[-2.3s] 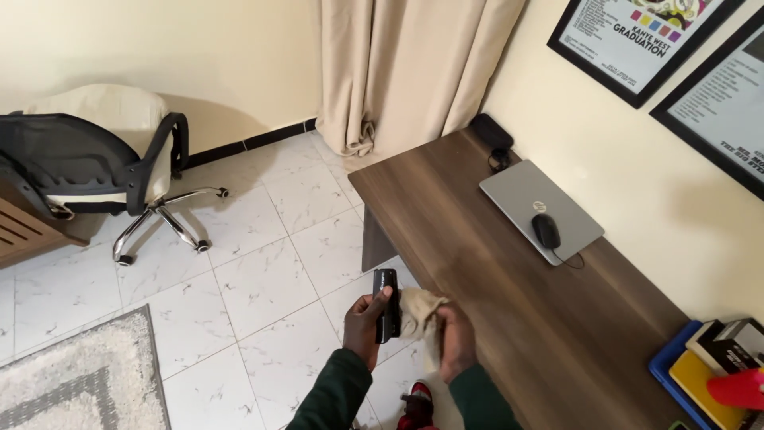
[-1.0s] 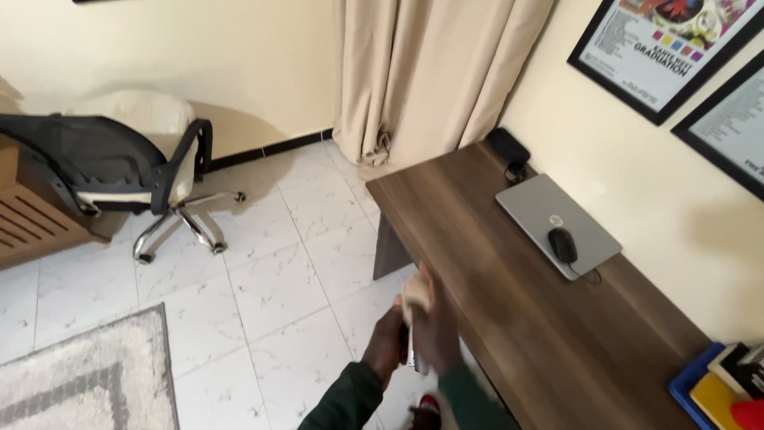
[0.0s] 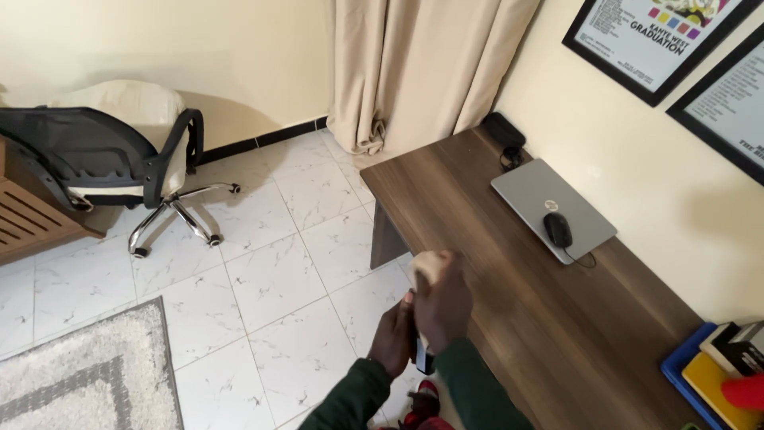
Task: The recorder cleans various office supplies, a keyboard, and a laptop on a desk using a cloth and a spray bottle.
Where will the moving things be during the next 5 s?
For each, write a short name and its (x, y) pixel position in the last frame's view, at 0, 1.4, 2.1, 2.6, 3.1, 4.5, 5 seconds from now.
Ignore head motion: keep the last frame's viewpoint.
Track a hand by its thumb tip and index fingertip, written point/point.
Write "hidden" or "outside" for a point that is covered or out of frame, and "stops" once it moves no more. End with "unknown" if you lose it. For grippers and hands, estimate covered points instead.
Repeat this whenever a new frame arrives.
black stapler: (423, 349) (414, 330) (409, 332) (397, 300) (401, 295) (354, 276) (403, 357)
beige cloth: (427, 269) (436, 283) (425, 323) (429, 327) (430, 324) (387, 351) (411, 265)
left hand: (404, 299)/(427, 307) (407, 297)/(431, 301) (383, 307)/(402, 285) (406, 307)/(411, 287) (407, 304)/(397, 284) (330, 258)/(342, 237) (396, 287)/(415, 274)
right hand: (413, 281)/(436, 257) (434, 285)/(445, 271) (423, 309)/(411, 304) (437, 310)/(412, 303) (415, 318)/(418, 291) (374, 357)/(382, 313) (397, 276)/(428, 233)

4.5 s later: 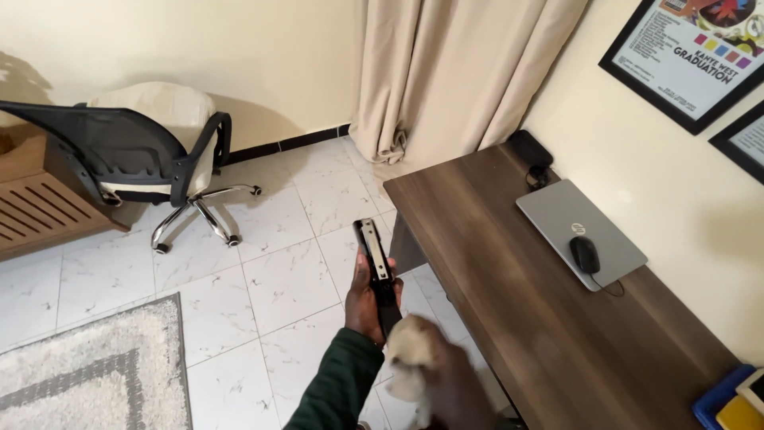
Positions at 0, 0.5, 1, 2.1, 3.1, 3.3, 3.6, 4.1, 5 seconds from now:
black stapler: (380, 278) (425, 364) (426, 320) (387, 285) (421, 327) (413, 387) (435, 340) (431, 323) (483, 289)
beige cloth: (408, 356) (438, 272) (466, 297) (418, 346) (456, 290) (428, 308) (481, 274) (465, 278) (489, 321)
left hand: (358, 258)/(369, 238) (423, 293)/(440, 281) (424, 288)/(427, 266) (369, 266)/(387, 253) (406, 275)/(441, 289) (420, 287)/(448, 293) (436, 286)/(461, 308) (423, 282)/(451, 299) (463, 254)/(486, 256)
right hand: (396, 362)/(405, 318) (424, 282)/(458, 241) (477, 273)/(463, 263) (403, 353)/(416, 329) (472, 265)/(459, 259) (437, 298)/(444, 254) (455, 280)/(457, 252) (453, 280)/(451, 264) (496, 299)/(492, 304)

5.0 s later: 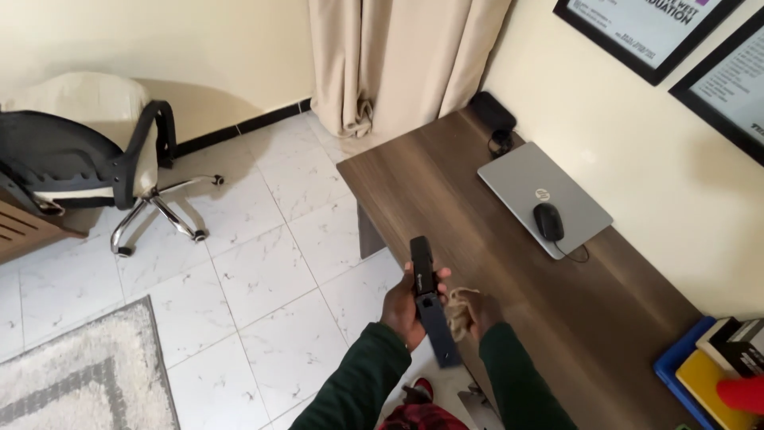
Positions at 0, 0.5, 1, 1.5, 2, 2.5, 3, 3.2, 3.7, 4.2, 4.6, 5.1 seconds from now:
black stapler: (430, 301) (463, 241) (488, 236) (520, 337) outside outside outside outside outside outside outside outside
beige cloth: (457, 313) (449, 282) stops
left hand: (405, 264)/(433, 263) (416, 240)/(437, 233) (434, 231)/(462, 230) (494, 298)/(500, 292) outside outside outside outside outside outside outside outside
right hand: (458, 294)/(456, 299) (480, 263)/(471, 260) (496, 269)/(492, 258) (520, 333)/(509, 318) outside outside outside outside outside outside outside outside

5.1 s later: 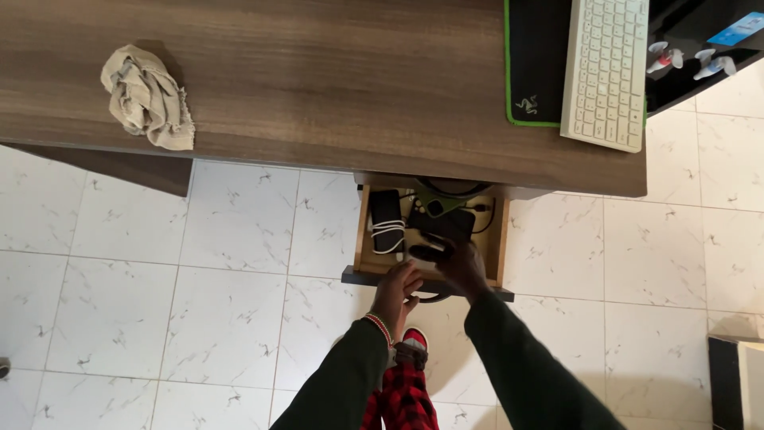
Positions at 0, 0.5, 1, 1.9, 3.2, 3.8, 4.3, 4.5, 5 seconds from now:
black stapler: (432, 248) (440, 220) (440, 220) hidden hidden hidden hidden hidden hidden
beige cloth: (147, 97) (147, 97) (147, 97) (147, 97) (147, 97) (135, 117) outside outside outside
wooden drawer with black handle: (430, 251) (425, 251) (427, 232) (424, 214) (424, 214) hidden hidden hidden hidden
left hand: (408, 263)/(411, 262) (408, 268)/(414, 270) (392, 253)/(398, 253) (366, 220)/(377, 211) outside (49, 102)/(91, 113) outside outside outside
right hand: (437, 259)/(440, 239) (453, 279)/(455, 278) (481, 262)/(476, 264) (467, 224)/(441, 218) outside/(31, 175) (141, 92)/(157, 92) outside outside outside

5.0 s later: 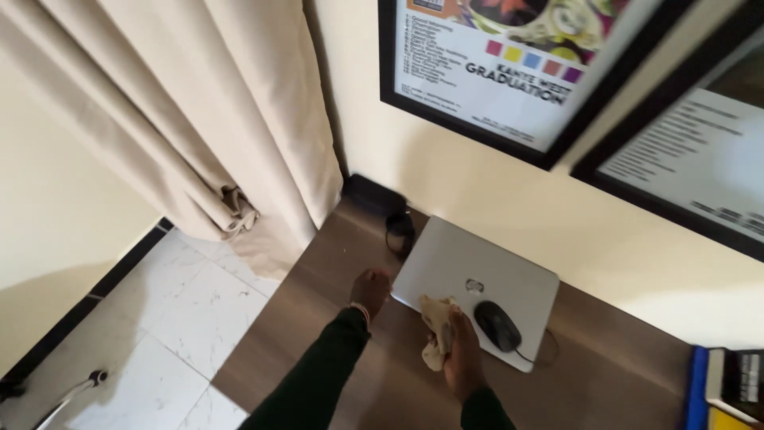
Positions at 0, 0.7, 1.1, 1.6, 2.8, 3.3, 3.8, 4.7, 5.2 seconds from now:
beige cloth: (437, 328) (400, 283) (394, 298) (454, 373) outside outside outside outside outside
black zippered case: (374, 197) (361, 209) (363, 253) (396, 369) outside outside outside outside outside
left hand: (387, 275)/(390, 274) (364, 211)/(365, 200) (366, 258)/(359, 239) (373, 350)/(396, 341) outside outside outside outside outside
right hand: (457, 308)/(439, 308) (423, 264)/(411, 263) (415, 277)/(398, 278) (456, 372)/(451, 346) outside outside outside outside outside

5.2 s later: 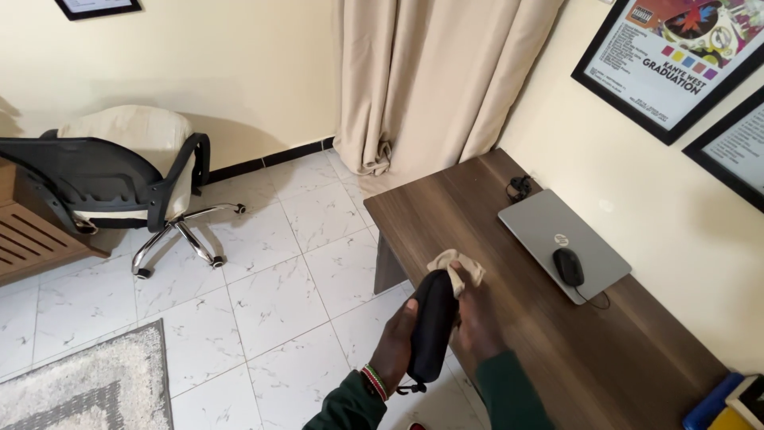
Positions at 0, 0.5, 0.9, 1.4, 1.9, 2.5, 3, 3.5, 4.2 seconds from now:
beige cloth: (457, 270) (451, 301) (432, 310) (414, 312) (446, 275) (455, 276) (458, 290) (435, 312) (464, 295)
black zippered case: (432, 325) (419, 311) (411, 317) (405, 292) (426, 341) (431, 341) (418, 310) (405, 295) (431, 326)
left hand: (412, 299)/(432, 293) (396, 284)/(400, 279) (391, 287)/(411, 290) (398, 288)/(419, 297) (413, 302)/(439, 308) (421, 297)/(443, 302) (397, 286)/(430, 293) (381, 281)/(418, 285) (415, 298)/(445, 309)
right hand: (454, 266)/(446, 266) (440, 296)/(442, 291) (416, 316)/(436, 301) (402, 320)/(416, 300) (429, 275)/(441, 267) (435, 277)/(432, 276) (453, 290)/(439, 271) (407, 322)/(413, 313) (447, 286)/(449, 282)

